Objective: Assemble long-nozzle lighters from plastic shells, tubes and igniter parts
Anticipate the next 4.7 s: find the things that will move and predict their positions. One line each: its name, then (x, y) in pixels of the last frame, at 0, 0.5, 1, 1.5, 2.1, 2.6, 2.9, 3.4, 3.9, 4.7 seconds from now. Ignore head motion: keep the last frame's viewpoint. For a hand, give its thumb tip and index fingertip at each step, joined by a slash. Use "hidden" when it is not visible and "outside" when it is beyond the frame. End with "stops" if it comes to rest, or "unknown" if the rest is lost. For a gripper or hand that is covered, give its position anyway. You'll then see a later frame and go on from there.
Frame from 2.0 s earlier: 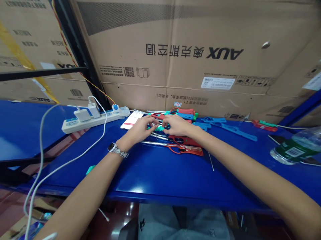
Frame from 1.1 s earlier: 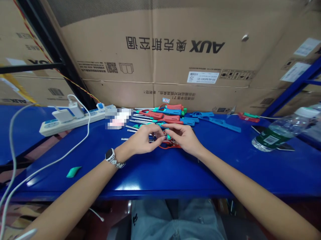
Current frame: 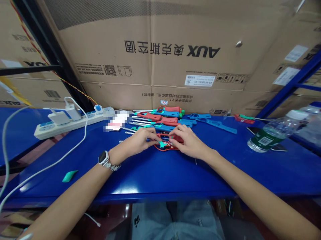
left hand: (160, 142)/(163, 144) (158, 143)/(161, 146) (160, 143)/(164, 145) (160, 144)/(162, 145) (159, 143)/(159, 147) (158, 142)/(161, 146) (159, 142)/(160, 146) (160, 142)/(160, 146) (162, 149)/(166, 144) (145, 130)/(147, 131)
right hand: (169, 140)/(168, 138) (169, 144)/(168, 139) (169, 145)/(167, 142) (162, 147)/(164, 145) (165, 145)/(165, 144) (164, 145)/(162, 145) (165, 144)/(162, 144) (166, 145)/(164, 147) (166, 145)/(163, 147) (155, 120)/(155, 117)

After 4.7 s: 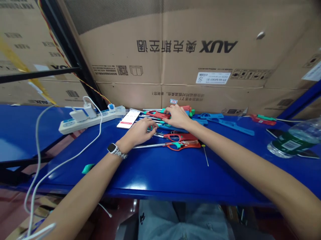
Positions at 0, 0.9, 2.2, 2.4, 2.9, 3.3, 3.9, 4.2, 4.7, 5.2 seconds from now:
red lighter shell half: (184, 137) (184, 137) (184, 137) (184, 141) (183, 145) stops
left hand: (155, 128)/(157, 130) (168, 127)/(168, 129) (169, 137)/(171, 135) (165, 141)/(172, 138) (160, 140)/(169, 138) (174, 149)/(175, 141) (180, 151)/(177, 143) stops
right hand: (165, 119)/(164, 115) (187, 126)/(185, 125) (185, 142)/(184, 138) (187, 146)/(185, 141) (185, 149)/(183, 144) stops

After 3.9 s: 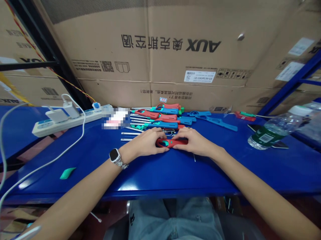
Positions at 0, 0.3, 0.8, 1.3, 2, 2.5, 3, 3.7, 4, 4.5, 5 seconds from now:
red lighter shell half: (173, 143) (173, 143) (172, 143) (172, 142) (173, 142) (173, 141) (172, 142) (171, 141) (170, 142) (170, 143) (165, 141)
right hand: (174, 147)/(171, 142) (174, 147)/(171, 143) (174, 147)/(172, 144) (174, 147)/(172, 143) (175, 147)/(172, 142) (174, 146)/(171, 142) (173, 146)/(169, 142) (173, 146)/(171, 142) (174, 146)/(172, 142) (175, 147)/(174, 143) (166, 147)/(164, 138)

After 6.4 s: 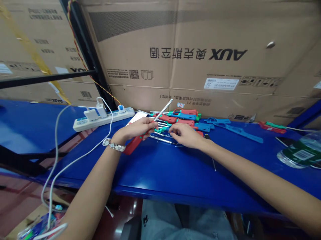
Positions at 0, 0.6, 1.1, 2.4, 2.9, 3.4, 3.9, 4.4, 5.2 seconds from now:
red lighter body with long metal nozzle: (139, 138) (132, 135) (155, 132) (171, 138) (174, 138) (182, 130) (193, 133) (171, 150) (179, 150)
green lighter trigger: hidden hidden hidden hidden hidden (182, 131) (190, 130) (173, 149) (172, 149)
red lighter shell half: (135, 143) (127, 139) hidden hidden hidden (178, 131) (191, 139) (175, 151) (183, 150)
green nozzle collar: hidden (157, 130) (188, 126) (180, 135) (180, 136) (196, 123) (198, 113) (159, 150) (157, 150)
left hand: (159, 124)/(156, 130) (150, 125)/(147, 129) (170, 127)/(163, 136) (177, 140)/(181, 124) (178, 143)/(184, 124) (182, 136)/(172, 140) unknown
right hand: (171, 134)/(169, 135) (157, 131)/(159, 132) (185, 131)/(190, 129) (180, 133)/(182, 136) (176, 135)/(182, 139) (190, 123)/(190, 129) (191, 127)/(189, 129) (172, 158)/(173, 146) (206, 145)/(206, 137)

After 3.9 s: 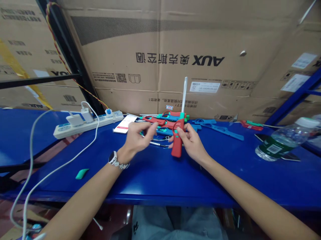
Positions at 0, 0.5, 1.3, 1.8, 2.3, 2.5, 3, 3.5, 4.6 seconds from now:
red lighter body with long metal nozzle: (179, 134) (160, 153) (167, 152) (164, 153) (164, 153) (164, 153) (164, 153) (164, 153) (158, 149)
green lighter trigger: (176, 131) (162, 151) (161, 151) (160, 151) (160, 151) (160, 151) (160, 151) (160, 151) hidden
red lighter shell half: (178, 140) (164, 153) (171, 152) (168, 153) (168, 153) (168, 153) (168, 153) (168, 153) (163, 149)
green nozzle collar: (182, 115) (147, 153) (146, 153) (145, 153) (145, 153) (145, 153) (145, 153) (145, 153) hidden
black and yellow screwdriver: (193, 145) (193, 145) (196, 147) (168, 122) (167, 125) (166, 126) (185, 123) (183, 124) (183, 131)
right hand: (176, 128)/(176, 131) (160, 160)/(162, 149) (193, 145)/(193, 137) (165, 122)/(170, 115) (163, 125)/(164, 127) (162, 125)/(163, 127) (179, 120)/(180, 123) (178, 122)/(178, 124) (174, 131)/(177, 130)

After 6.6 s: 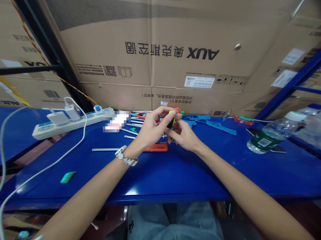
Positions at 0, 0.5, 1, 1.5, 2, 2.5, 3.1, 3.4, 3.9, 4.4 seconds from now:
left hand: (177, 112)/(177, 115) (178, 111)/(176, 113) (177, 111)/(175, 112) (179, 113)/(172, 113) (163, 127)/(163, 132) (170, 150)/(169, 146) stops
right hand: (160, 131)/(164, 128) (158, 132)/(163, 128) (156, 133)/(162, 128) (157, 133)/(164, 126) (160, 132)/(166, 127) (166, 129)/(166, 131) (166, 131)/(166, 131) (159, 129)/(167, 126) (159, 130)/(168, 129) (160, 135)/(168, 134)

